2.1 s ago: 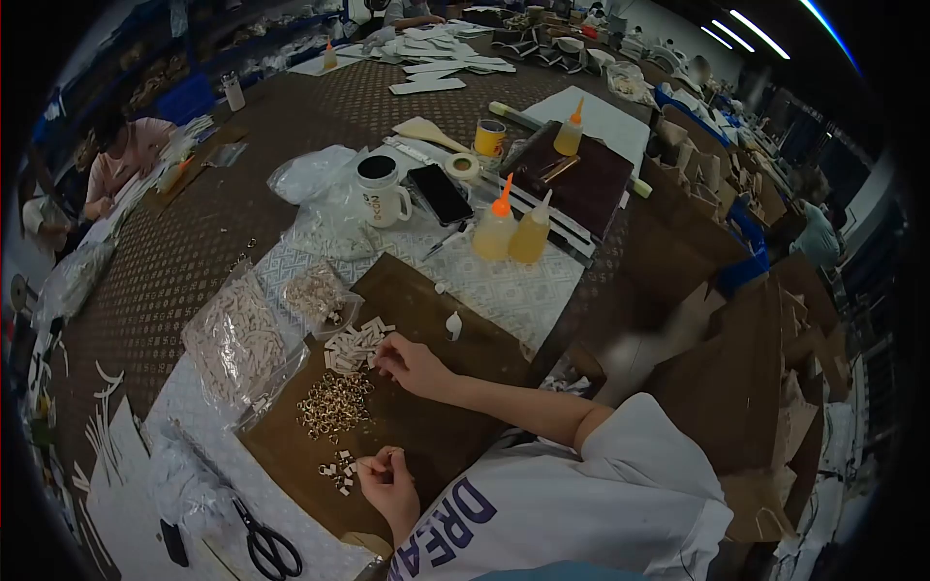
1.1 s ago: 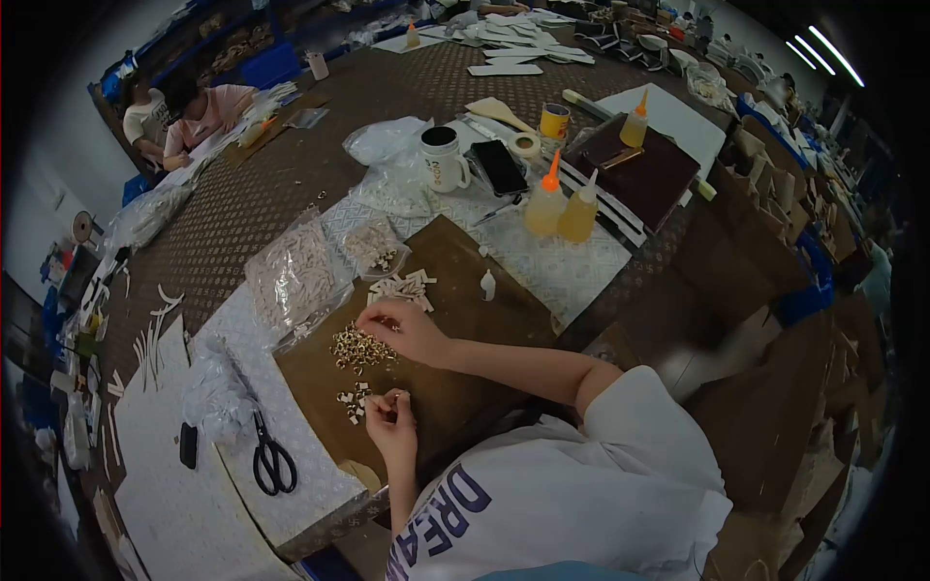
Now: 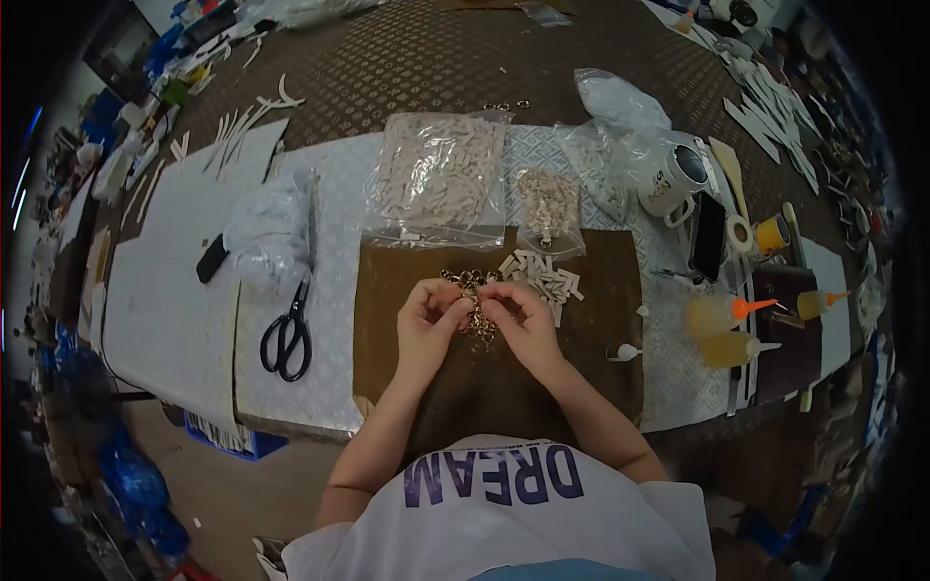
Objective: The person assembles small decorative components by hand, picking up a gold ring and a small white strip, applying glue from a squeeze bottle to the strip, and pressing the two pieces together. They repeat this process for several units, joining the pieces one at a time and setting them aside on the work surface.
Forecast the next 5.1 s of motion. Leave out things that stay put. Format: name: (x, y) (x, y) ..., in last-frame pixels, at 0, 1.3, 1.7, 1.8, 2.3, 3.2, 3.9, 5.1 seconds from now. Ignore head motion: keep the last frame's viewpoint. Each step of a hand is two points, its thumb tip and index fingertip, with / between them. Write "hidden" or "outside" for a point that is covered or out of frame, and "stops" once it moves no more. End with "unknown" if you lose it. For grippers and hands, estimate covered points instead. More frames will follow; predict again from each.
left hand: (466, 300)/(457, 296) (475, 310)/(474, 297) (475, 311)/(476, 298) (475, 310)/(476, 297) (473, 307)/(476, 298) (473, 304)/(475, 298) stops
right hand: (488, 305)/(485, 292) (490, 309)/(496, 306) (493, 312)/(497, 309) (492, 312)/(494, 310) (489, 312)/(493, 311) (490, 314)/(494, 312) (489, 312)/(497, 305) (484, 312)/(487, 299)

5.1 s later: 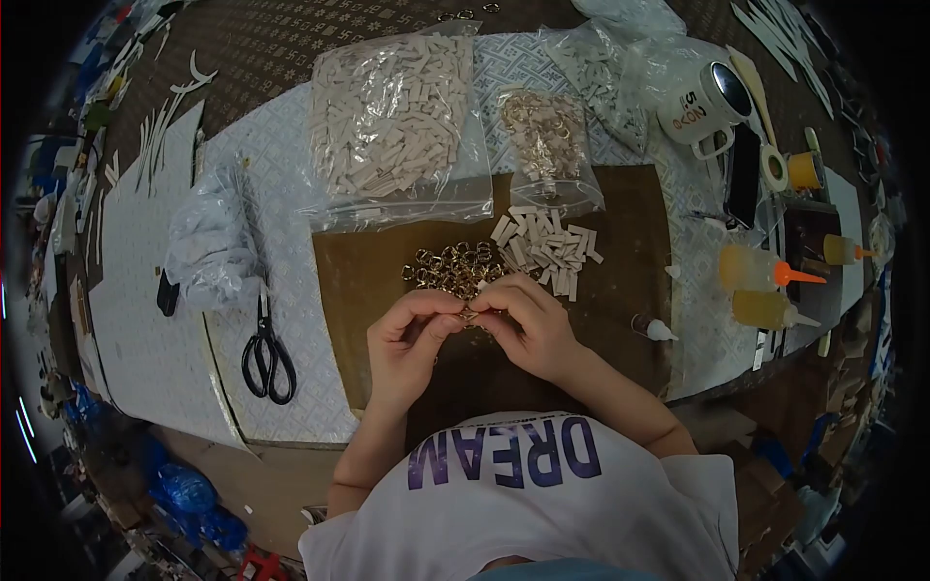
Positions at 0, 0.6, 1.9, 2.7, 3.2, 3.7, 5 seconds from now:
gold ring with white tab: (468, 314) (467, 315) (486, 309) (482, 310) (502, 289) (508, 285) (464, 310)
left hand: (453, 319)/(455, 306) (454, 315)/(458, 302) (435, 305)/(454, 293) (441, 305)/(459, 298) (443, 306)/(461, 300) unknown
right hand: (479, 319)/(481, 305) (475, 333)/(479, 325) (496, 312)/(488, 311) (488, 323)/(497, 318) (507, 298)/(511, 299) (513, 294)/(516, 297) (473, 321)/(476, 310)

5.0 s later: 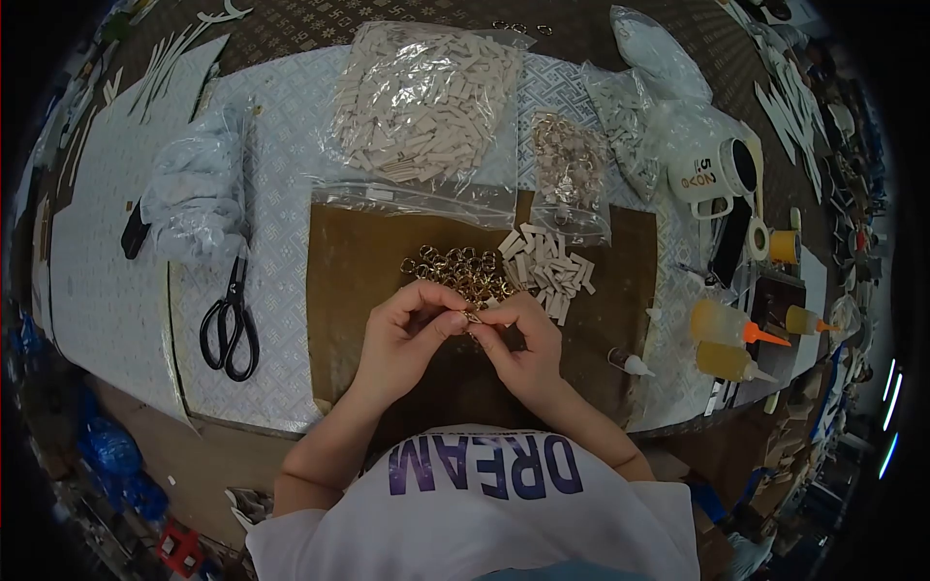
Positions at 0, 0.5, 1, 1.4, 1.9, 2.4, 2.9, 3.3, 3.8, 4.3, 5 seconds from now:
gold ring with white tab: (472, 315) (477, 329) (475, 328) (473, 335) (479, 326) (459, 365) (408, 407) (346, 390) (328, 389) (331, 385) (335, 384)
left hand: (458, 317)/(460, 305) (465, 332)/(467, 320) (461, 328)/(473, 314) (459, 333)/(467, 320) (465, 340)/(474, 319) (443, 385)/(445, 374) (396, 430)/(393, 422) (354, 394)/(338, 399) (333, 385)/(315, 397) stops
right hand: (477, 328)/(484, 317) (485, 328)/(491, 326) (491, 324)/(477, 334) (487, 328)/(472, 334) (482, 329)/(476, 336) (456, 362)/(466, 361) (427, 397)/(430, 396) (451, 365)/(452, 367) (445, 369)/(445, 369) (460, 367)/(455, 376) (452, 365)/(449, 367)

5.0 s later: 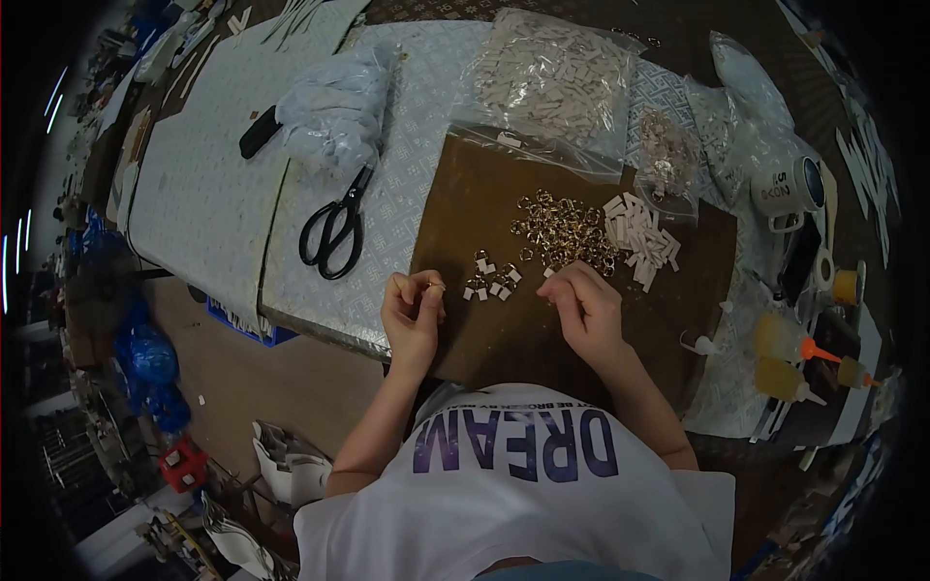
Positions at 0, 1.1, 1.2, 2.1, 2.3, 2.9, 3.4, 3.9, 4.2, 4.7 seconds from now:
gold ring with white tab: (434, 286) (440, 290) (443, 289) (445, 292) (440, 291) (486, 300) (486, 300) (479, 286) (482, 257) hidden
small white strip: (549, 273) (503, 261) (503, 261) (503, 261) (503, 261) (503, 261) (503, 261) (503, 261) (534, 271) (564, 247)
left hand: (439, 288)/(414, 299) (442, 291)/(422, 306) (445, 292)/(424, 307) (451, 292)/(430, 308) (450, 291)/(429, 297) (478, 310)/(466, 292) (475, 308)/(464, 292) (456, 290)/(468, 279) (476, 258)/(474, 249) (525, 234)/(522, 218)
right hand: (553, 284)/(549, 286) (502, 283)/(495, 245) (508, 285)/(494, 261) (501, 314)/(487, 302) (494, 314)/(489, 298) (500, 302)/(499, 288) (501, 301)/(499, 290) (506, 297)/(501, 286) (532, 279)/(530, 266) (562, 252)/(560, 240)

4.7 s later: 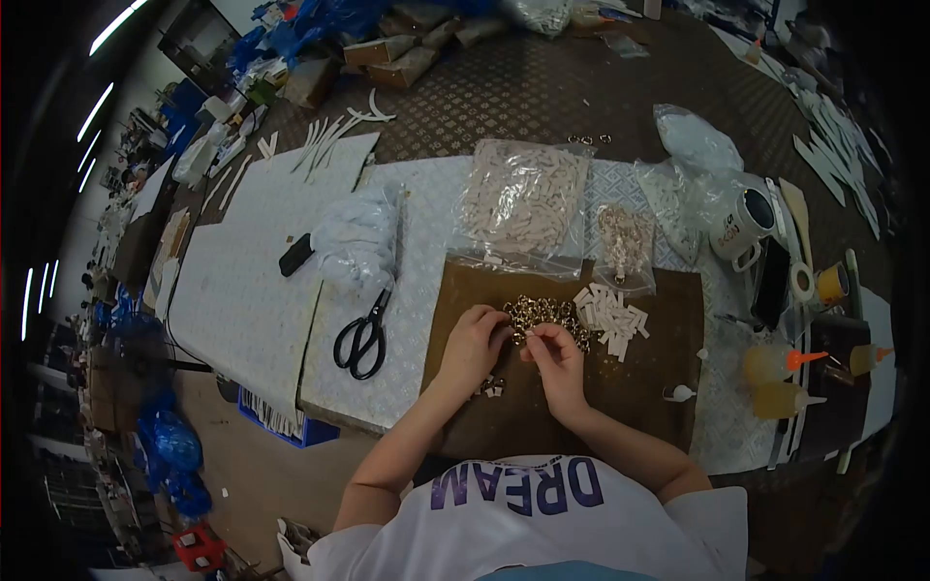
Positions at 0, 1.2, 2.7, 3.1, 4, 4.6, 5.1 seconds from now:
small white glue bottle: (682, 394) (682, 394) (682, 394) (678, 392) (586, 414) (574, 414) (574, 416)
small white strip: (530, 334) (520, 348) (534, 369) (550, 379) (540, 391) (538, 397) (542, 400)
gold ring: (509, 321) (529, 349) (526, 372) (541, 383) (534, 395) (533, 402) (538, 406)
left hand: (507, 331)/(503, 319) (515, 343)/(528, 334) (518, 371)/(521, 360) (533, 379)/(535, 368) (524, 393)/(529, 382) (527, 400)/(532, 389) (531, 407)/(534, 399)
right hand: (534, 340)/(532, 331) (540, 345)/(537, 341) (646, 419)/(676, 414) (666, 393)/(685, 374) (575, 427)/(588, 401) (566, 426)/(576, 399) (569, 429)/(575, 404)

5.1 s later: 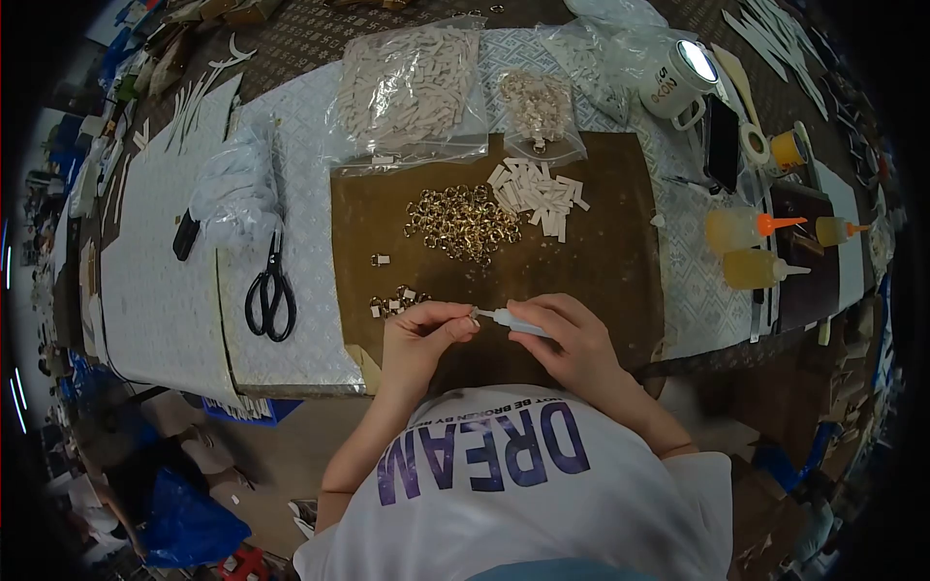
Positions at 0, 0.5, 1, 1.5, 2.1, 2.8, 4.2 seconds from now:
small white glue bottle: (520, 322) (524, 314) (595, 267) (626, 259) stops
small white strip: (474, 312) (470, 310) (474, 310) (474, 314) (452, 314) (401, 316) hidden
gold ring: (474, 318) (469, 316) (472, 314) (473, 318) (452, 319) (401, 320) (442, 296)
small white strip: hidden hidden hidden hidden hidden (531, 217) (453, 294)
left hand: (465, 322)/(467, 310) (459, 317)/(461, 303) (461, 312)/(463, 300) (465, 315)/(464, 306) (447, 315)/(422, 321) (400, 320)/(375, 340) (434, 299)/(436, 286)
right hand: (518, 339)/(517, 308) (522, 331)/(520, 298) (585, 281)/(593, 250) (612, 265)/(627, 244) (567, 263)/(575, 257) (541, 235)/(545, 223) (451, 306)/(450, 293)

